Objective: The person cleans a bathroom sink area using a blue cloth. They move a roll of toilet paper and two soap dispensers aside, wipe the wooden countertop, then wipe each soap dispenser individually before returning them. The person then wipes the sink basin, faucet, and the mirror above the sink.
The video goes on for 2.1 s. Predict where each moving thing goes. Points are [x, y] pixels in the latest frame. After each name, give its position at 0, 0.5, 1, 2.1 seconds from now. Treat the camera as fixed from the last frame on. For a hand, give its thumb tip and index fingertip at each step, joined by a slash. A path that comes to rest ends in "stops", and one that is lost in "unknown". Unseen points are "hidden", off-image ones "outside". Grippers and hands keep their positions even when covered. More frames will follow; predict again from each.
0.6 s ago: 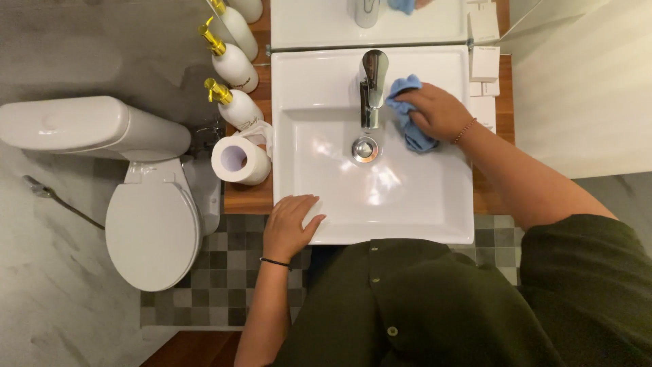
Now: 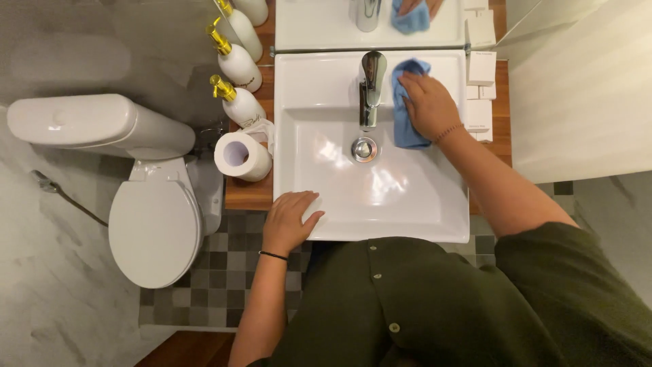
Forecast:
blue cleaning cloth: [409, 104] [350, 159] [328, 74] [293, 77]
left hand: [321, 213]/[317, 196] [339, 156]/[332, 130] [341, 87]/[349, 58] [315, 87]/[315, 56]
right hand: [404, 98]/[399, 80] [383, 160]/[372, 142] [397, 173]/[385, 163] [390, 176]/[380, 169]

